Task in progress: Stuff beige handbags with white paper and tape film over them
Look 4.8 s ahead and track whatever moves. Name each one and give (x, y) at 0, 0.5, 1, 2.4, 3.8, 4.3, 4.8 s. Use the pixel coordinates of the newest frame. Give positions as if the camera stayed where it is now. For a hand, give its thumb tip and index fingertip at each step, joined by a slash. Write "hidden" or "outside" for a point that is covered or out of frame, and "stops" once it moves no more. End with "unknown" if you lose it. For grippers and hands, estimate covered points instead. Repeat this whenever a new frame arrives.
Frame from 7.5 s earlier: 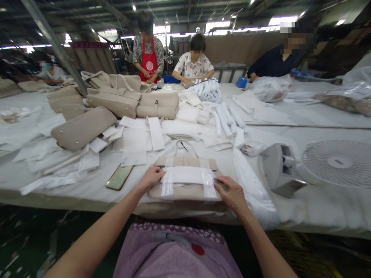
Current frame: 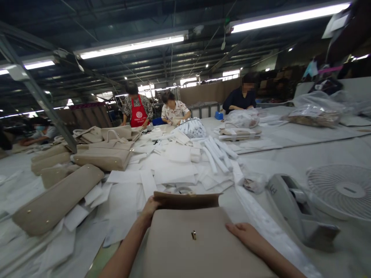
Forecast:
beige handbag with gold clasp: (194, 241) (193, 241) (197, 246) (198, 250) (195, 240) (193, 240) (190, 251)
white paper sheet: (122, 210) (122, 210) (122, 210) (122, 210) (118, 199) (93, 179) (181, 228)
left hand: (167, 200)/(166, 198) (167, 210)/(168, 204) (182, 193)/(178, 187) outside/(196, 249) (117, 210)/(119, 205) (93, 198)/(91, 190) (187, 257)/(188, 232)
right hand: (226, 221)/(232, 240) (222, 221)/(230, 234) (221, 221)/(230, 235) (212, 215)/(215, 216) (184, 214)/(184, 197) (184, 213)/(184, 197) unknown

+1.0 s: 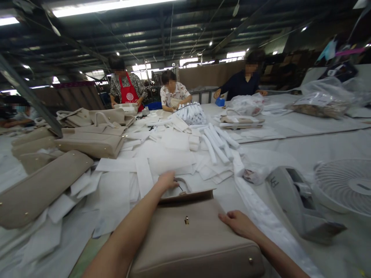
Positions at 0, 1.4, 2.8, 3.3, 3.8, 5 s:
beige handbag with gold clasp: (192, 236) (194, 244) (191, 229) (189, 229) (186, 249) (189, 248)
white paper sheet: (113, 201) (113, 201) (108, 189) (72, 169) (177, 224) (168, 223)
left hand: (179, 182)/(175, 175) outside/(192, 245) (107, 200)/(111, 194) (73, 190)/(72, 181) (183, 257)/(184, 228) outside/(185, 234)
right hand: (219, 212)/(227, 225) (211, 207)/(213, 207) (180, 204)/(181, 187) (181, 203)/(181, 186) unknown

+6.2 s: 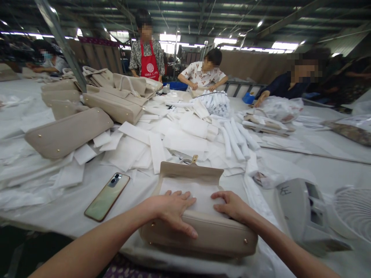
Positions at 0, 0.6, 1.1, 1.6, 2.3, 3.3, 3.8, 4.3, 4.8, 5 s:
right hand: (216, 206)/(212, 199) (221, 207)/(212, 199) (215, 204)/(212, 199) (214, 207)/(210, 202) (215, 207)/(212, 201) (214, 206)/(210, 200) (217, 201)/(216, 199) (199, 200)/(195, 204) (195, 201)/(194, 204) (195, 200)/(193, 203)

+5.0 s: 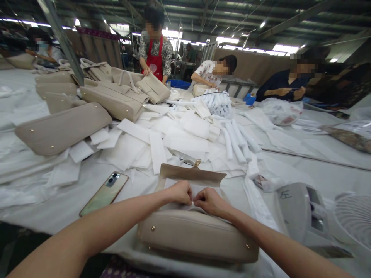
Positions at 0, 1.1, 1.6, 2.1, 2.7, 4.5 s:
white paper sheet: (194, 191) (191, 189) (191, 188) (190, 189) (191, 190) (188, 198)
left hand: (191, 204)/(191, 202) (187, 204)/(188, 201) (185, 202)/(187, 198) (185, 198)/(187, 198) (193, 209)/(188, 207) (206, 261)/(188, 224)
right hand: (197, 203)/(194, 205) (193, 204)/(194, 207) (191, 200)/(189, 199) (193, 204)/(195, 210) (196, 208)/(193, 205) (194, 209)/(192, 204)

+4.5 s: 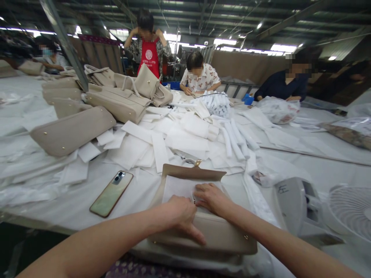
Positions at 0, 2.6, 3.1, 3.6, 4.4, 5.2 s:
beige handbag with gold clasp: (198, 216) (185, 202) (200, 190) (197, 210) (201, 212) (201, 211)
white paper sheet: (190, 192) (190, 186) (198, 189) (200, 197) (205, 195) (205, 199)
rolled white paper tube: hidden hidden hidden (243, 131) (188, 173) (190, 178)
left hand: (208, 246)/(191, 216) (201, 207)/(197, 198) (195, 200)/(195, 201) (199, 201)/(191, 202) (202, 197)/(199, 197) (201, 196)/(197, 197)

